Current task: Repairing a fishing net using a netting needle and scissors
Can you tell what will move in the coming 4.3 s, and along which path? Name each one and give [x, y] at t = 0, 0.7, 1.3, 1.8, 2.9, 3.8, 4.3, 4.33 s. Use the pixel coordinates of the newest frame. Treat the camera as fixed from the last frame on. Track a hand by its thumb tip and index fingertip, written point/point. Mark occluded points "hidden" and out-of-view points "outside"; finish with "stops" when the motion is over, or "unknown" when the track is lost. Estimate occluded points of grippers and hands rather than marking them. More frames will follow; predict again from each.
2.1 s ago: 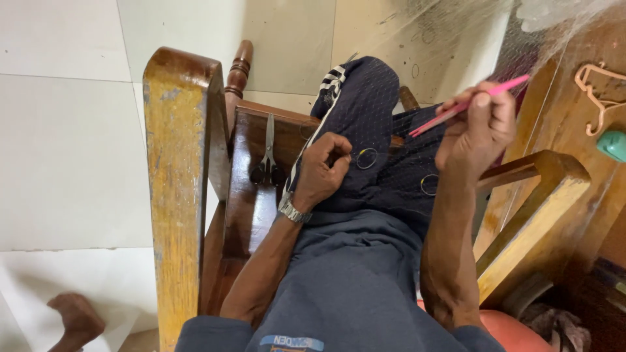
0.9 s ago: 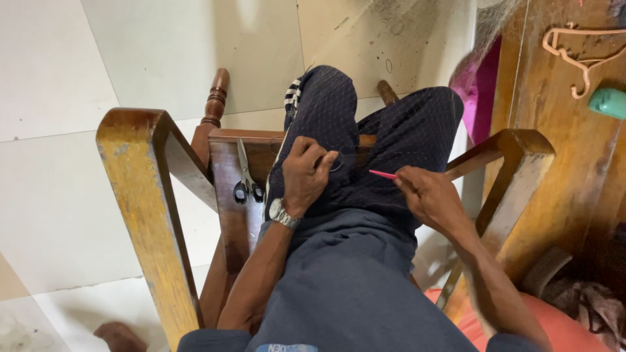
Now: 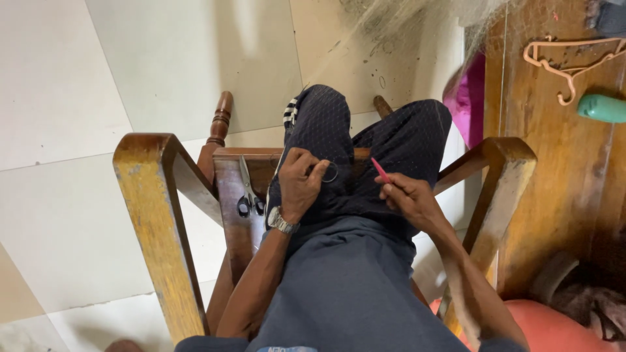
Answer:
pink netting needle: [381, 172] [378, 175] [380, 172] [406, 152] [494, 151] [356, 181] [331, 168] [331, 168]
translucent fishing net: [401, 86] [402, 82] [418, 84] [412, 82] [389, 69] [378, 110] [367, 111] [367, 111]
small metal ring: [329, 172] [333, 169] hidden hidden [320, 167] [313, 201] stops
left hand: [328, 160]/[318, 167] [351, 161]/[336, 168] [380, 170]/[364, 174] [369, 170]/[356, 175] [311, 177]/[303, 170] [311, 204]/[308, 198] [306, 186]/[298, 175] [307, 186]/[297, 175]
right hand: [386, 188]/[376, 182] [387, 186]/[370, 174] [390, 183]/[382, 178] [395, 161]/[392, 162] [512, 157]/[516, 131] [365, 195]/[355, 175] [343, 170]/[341, 170] [342, 169]/[342, 169]

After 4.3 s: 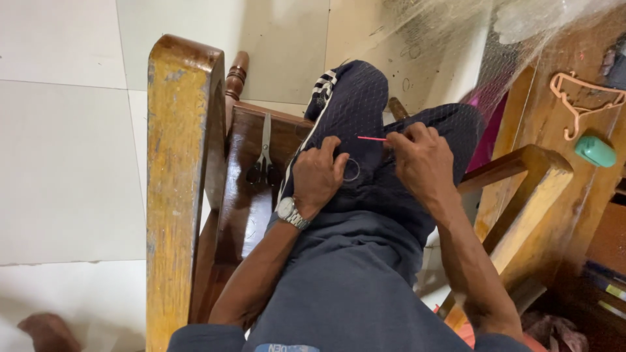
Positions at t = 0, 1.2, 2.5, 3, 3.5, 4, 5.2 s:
pink netting needle: [379, 140] [338, 132] [269, 300] [282, 297] [280, 306] [292, 327] [374, 40]
small metal ring: [349, 169] [350, 168] [356, 165] [363, 161] stops
left hand: [348, 154]/[339, 141] [349, 156]/[335, 158] [349, 154]/[353, 131] [355, 146]/[357, 132] [352, 153]/[352, 145] [358, 153]/[357, 145] [345, 148]/[349, 150]
right hand: [393, 143]/[391, 143] [348, 133]/[350, 133] [289, 287]/[279, 284] [298, 286]/[290, 277] [300, 292]/[290, 291] [307, 313]/[297, 310] [403, 58]/[390, 34]

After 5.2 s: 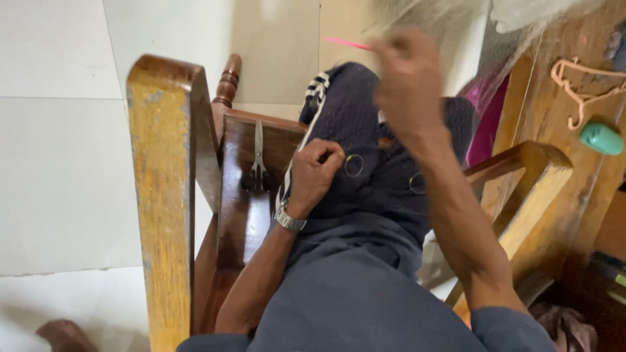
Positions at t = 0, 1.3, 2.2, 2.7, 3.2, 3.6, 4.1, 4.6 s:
pink netting needle: [360, 46] [342, 143] [453, 119] [226, 301] [166, 276] [361, 141] [372, 149] [363, 151]
translucent fishing net: [445, 83] [428, 68] [426, 75] [423, 74] [416, 74] [416, 63] [420, 60] [425, 57]
left hand: [338, 154]/[343, 157] [349, 153]/[347, 151] [347, 160]/[347, 161] [336, 160]/[336, 165] [331, 161]/[337, 164] [335, 146]/[340, 153] [338, 143]/[344, 155] [330, 142]/[343, 150]
right hand: [391, 63]/[376, 39] [355, 157]/[358, 141] [439, 124]/[428, 119] [239, 296]/[220, 297] [213, 257]/[196, 256] [383, 140]/[376, 141] [396, 150]/[392, 148] [380, 154]/[375, 147]

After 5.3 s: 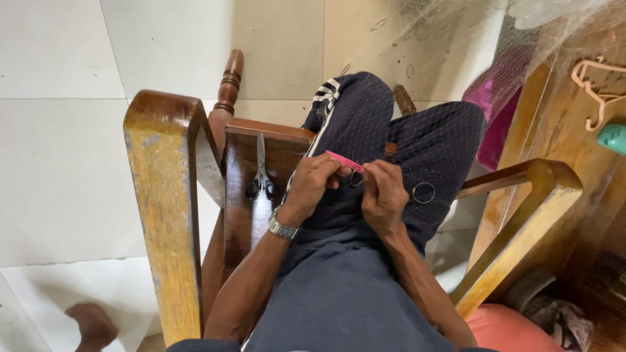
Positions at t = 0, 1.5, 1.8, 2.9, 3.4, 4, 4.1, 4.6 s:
pink netting needle: [348, 162] [336, 159] [341, 161] [349, 220] [288, 341] [320, 340] [317, 306] [384, 179]
translucent fishing net: [440, 86] [440, 89] [437, 89] [437, 91] [443, 96] [452, 111] [450, 114] [453, 122]
small metal ring: [356, 178] hidden hidden [359, 173] [364, 180] [376, 222] stops
left hand: [338, 163]/[347, 170] [350, 176]/[358, 178] [349, 177]/[354, 182] [351, 173]/[356, 178] [346, 180]/[354, 173] [356, 207]/[354, 194] [354, 208]/[345, 209] [354, 227]/[347, 224]
right hand: [366, 171]/[366, 165] [343, 169]/[343, 162] [348, 164]/[348, 163] [358, 205]/[342, 194] [296, 330]/[277, 326] [324, 336]/[305, 318] [333, 294]/[315, 286] [397, 187]/[395, 182]

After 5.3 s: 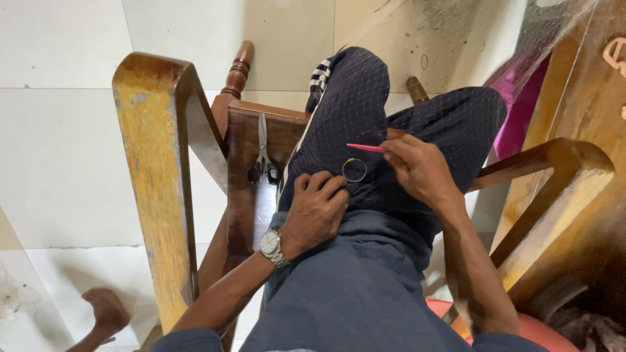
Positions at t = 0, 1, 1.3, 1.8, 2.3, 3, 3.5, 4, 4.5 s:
pink netting needle: [372, 149] [393, 153] [390, 154] [389, 154] [380, 167] [363, 180] [377, 157] [378, 165] [382, 169]
small metal ring: [354, 170] [342, 166] stops
left hand: [348, 200]/[344, 198] [345, 196]/[340, 195] [349, 194]/[339, 194] [350, 193]/[338, 195] [349, 195]/[338, 196] [348, 197]/[336, 199] [346, 198]/[335, 200] [345, 196]/[335, 200] [336, 160]/[352, 147]
right hand: [383, 157]/[379, 150] [364, 159]/[363, 160] [362, 157]/[361, 156] [360, 158]/[359, 157] [355, 163]/[353, 159] [349, 166]/[348, 165] [355, 160]/[353, 160] [356, 164]/[353, 163] [360, 163]/[356, 163]

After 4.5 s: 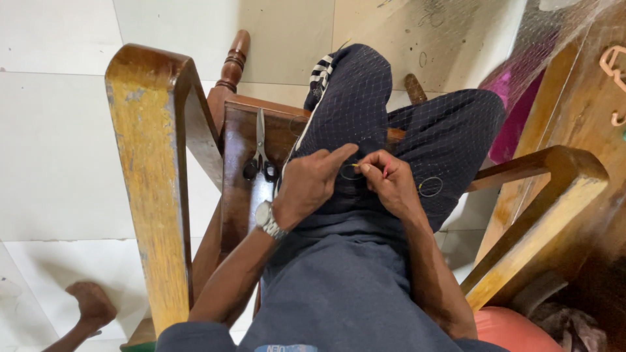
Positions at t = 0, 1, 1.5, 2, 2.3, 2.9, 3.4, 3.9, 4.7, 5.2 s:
pink netting needle: [384, 172] [390, 153] [369, 160] [386, 145] [390, 141] [396, 132] [402, 128] [401, 127] [410, 139] [385, 268]
translucent fishing net: [450, 80] [449, 79] [443, 75] [440, 71] [444, 67] [448, 64] [449, 62] [452, 61] [466, 56] [480, 68]
small metal ring: [351, 172] [355, 167] [350, 166] [350, 162] [353, 163] [354, 162] [356, 157] [359, 156] [360, 160] [366, 159]
left hand: [339, 162]/[356, 150] [350, 163]/[352, 158] [344, 162]/[346, 157] [345, 154]/[347, 149] [349, 156]/[350, 151] [347, 150]/[350, 145] [348, 154]/[349, 142] [349, 157]/[358, 146] [353, 160]/[352, 156] [355, 164]/[355, 158]
right hand: [362, 165]/[358, 166] [361, 157]/[359, 159] [346, 165]/[345, 155] [356, 154]/[357, 152] [360, 155]/[359, 156] [362, 151]/[370, 131] [366, 147]/[375, 133] [365, 149]/[372, 138] [377, 157]/[378, 150] [363, 252]/[355, 237]

